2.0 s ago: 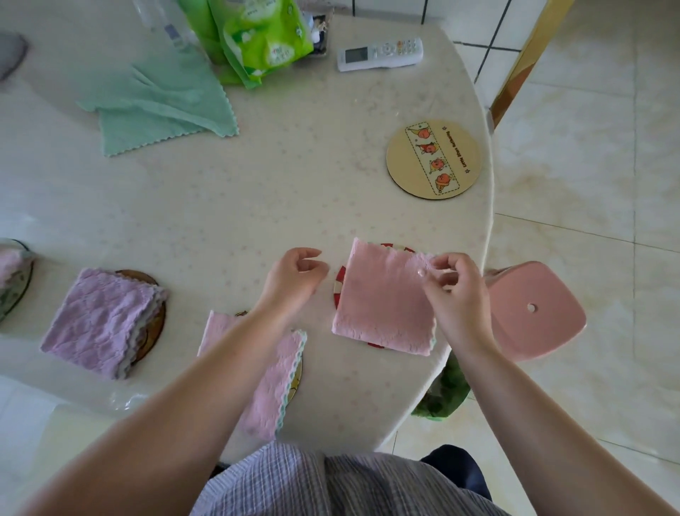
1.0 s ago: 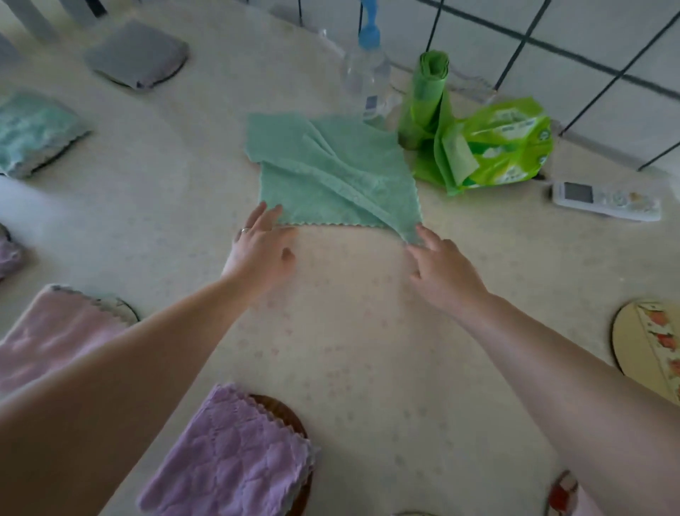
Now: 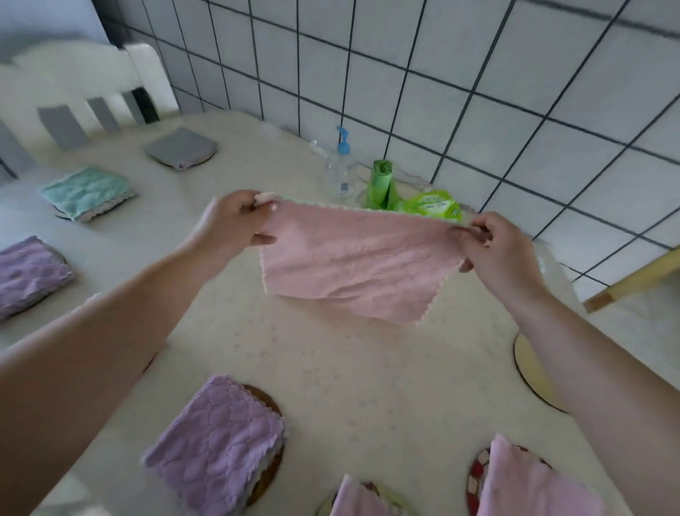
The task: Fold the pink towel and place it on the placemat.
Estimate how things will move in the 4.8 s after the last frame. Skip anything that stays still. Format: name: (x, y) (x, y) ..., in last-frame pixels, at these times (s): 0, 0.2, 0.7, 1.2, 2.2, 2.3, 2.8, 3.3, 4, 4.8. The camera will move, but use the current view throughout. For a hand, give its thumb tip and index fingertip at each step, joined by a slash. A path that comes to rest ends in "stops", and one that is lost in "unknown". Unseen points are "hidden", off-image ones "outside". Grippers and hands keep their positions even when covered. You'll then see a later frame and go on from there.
pink towel with green reverse: (359, 259) (370, 255) (381, 326) (369, 361) (366, 334) (366, 332) (366, 330) (372, 333) (363, 334) (369, 346)
left hand: (274, 206)/(280, 206) (293, 183)/(296, 192) (284, 308)/(276, 325) (288, 343)/(270, 358) (298, 297)/(290, 310) (290, 291)/(285, 297) (358, 354)/(355, 332) (332, 335)/(327, 306) (348, 389)/(362, 381) (312, 374)/(326, 378)
right hand: (459, 229)/(462, 231) (487, 214)/(489, 222) (472, 351)/(474, 355) (452, 366)/(463, 383) (434, 310)/(437, 312) (434, 309)/(437, 303) (366, 345)/(371, 325) (410, 351)/(425, 324) (381, 315)/(374, 316) (398, 392)/(391, 390)

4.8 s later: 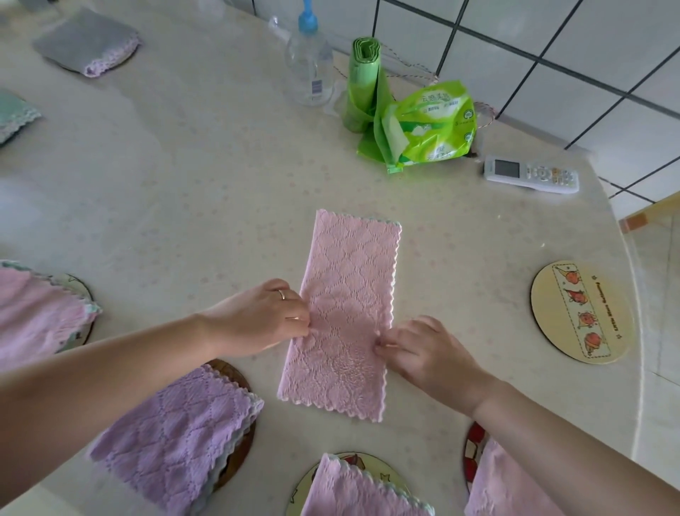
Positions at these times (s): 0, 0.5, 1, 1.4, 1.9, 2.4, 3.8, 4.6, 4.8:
pink towel with green reverse: (344, 314) (344, 317) (347, 283) (348, 284) (347, 282) (346, 286) (596, 327) (594, 313) (590, 314)
left hand: (285, 337)/(301, 341) (298, 321)/(307, 322) (298, 283)/(305, 288) (311, 271)/(309, 294) (332, 297)/(335, 275) (308, 292)/(295, 253) (550, 311)/(573, 286) (546, 314)/(531, 288) (538, 310)/(525, 286)
right hand: (386, 353)/(379, 350) (388, 357)/(379, 351) (393, 289)/(389, 287) (379, 276)/(387, 285) (366, 289)/(361, 263) (386, 299)/(403, 260) (630, 337)/(631, 319) (625, 347)/(630, 332) (622, 349)/(628, 332)

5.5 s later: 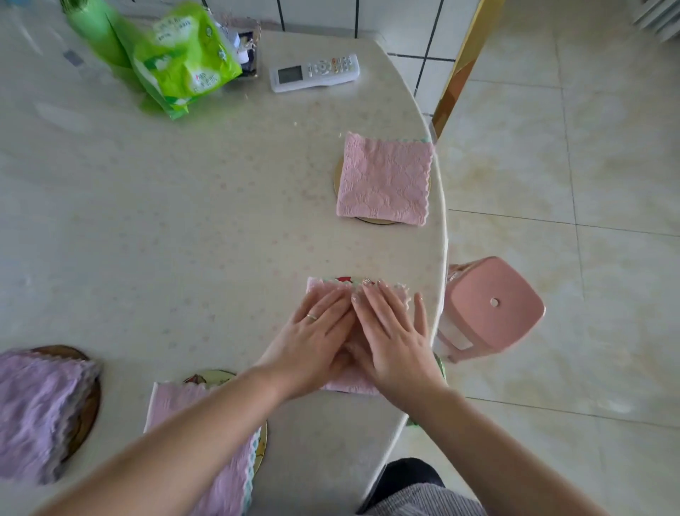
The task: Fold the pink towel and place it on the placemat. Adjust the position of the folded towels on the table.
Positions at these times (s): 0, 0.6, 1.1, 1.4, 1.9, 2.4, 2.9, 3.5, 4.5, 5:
pink towel: (207, 442) (207, 442) (207, 442) (207, 442) (220, 433) (226, 424) (235, 417) stops
left hand: (347, 348)/(356, 303) (300, 367)/(296, 326) (287, 365)/(281, 324) (160, 396)/(154, 374) (161, 442)/(159, 417) (165, 424)/(165, 406) (11, 423)/(12, 411) outside outside outside
right hand: (355, 336)/(359, 296) (390, 386)/(396, 344) (390, 380)/(399, 344) (326, 425)/(318, 406) (246, 449)/(262, 418) (251, 432)/(271, 407) (128, 438)/(120, 426) (39, 428)/(47, 414) (49, 439)/(15, 448) (4, 451)/outside

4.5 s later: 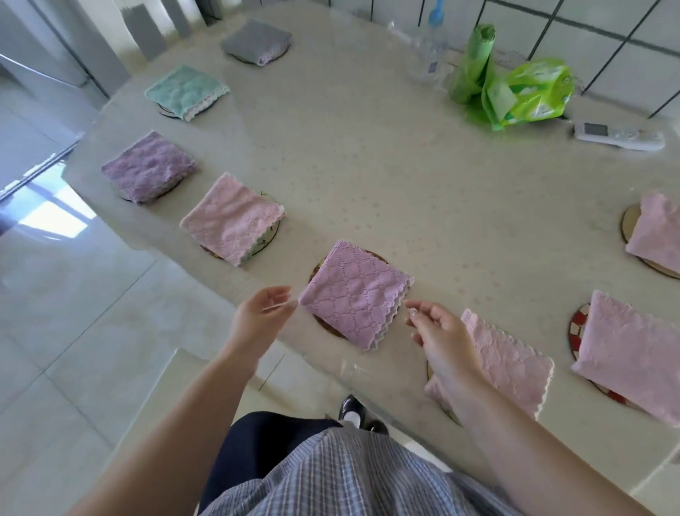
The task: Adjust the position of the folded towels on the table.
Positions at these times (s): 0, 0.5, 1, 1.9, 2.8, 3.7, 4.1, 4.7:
pink towel: (232, 218) (232, 218) (232, 218) (240, 228) (224, 218) (243, 226) stops
purple towel: (148, 166) (148, 166) (148, 166) (148, 166) (148, 166) (161, 177) (158, 181) (156, 188)
left hand: (295, 300)/(292, 291) (255, 281)/(253, 273) (206, 185)/(210, 175) (224, 193)/(225, 186) (186, 182)/(200, 164) (137, 151)/(142, 151) (138, 150)/(123, 148) (134, 106)/(129, 108)
right hand: (411, 312)/(400, 305) (386, 304)/(375, 299) (288, 228)/(277, 221) (266, 220)/(272, 209) (209, 184)/(241, 176) (166, 177)/(177, 171) (165, 181)/(172, 167) (171, 145)/(176, 139)

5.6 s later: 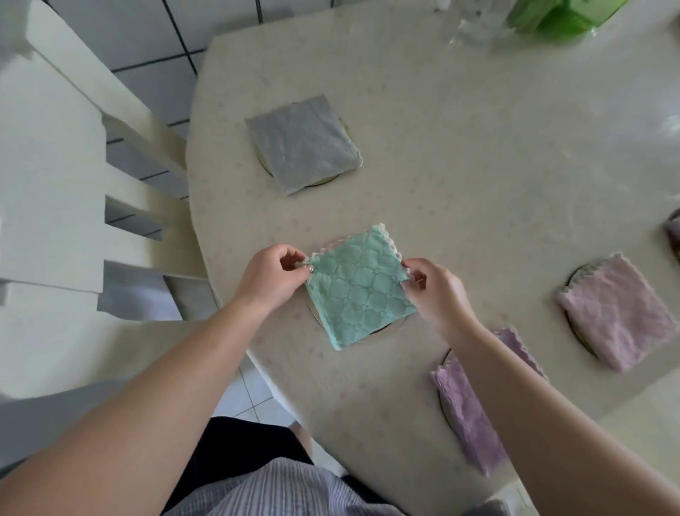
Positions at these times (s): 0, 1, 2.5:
left hand: (309, 266)/(305, 260) (262, 243)/(260, 240) (326, 163)/(311, 141)
right hand: (406, 281)/(400, 261) (375, 228)/(375, 209) (324, 194)/(335, 157)

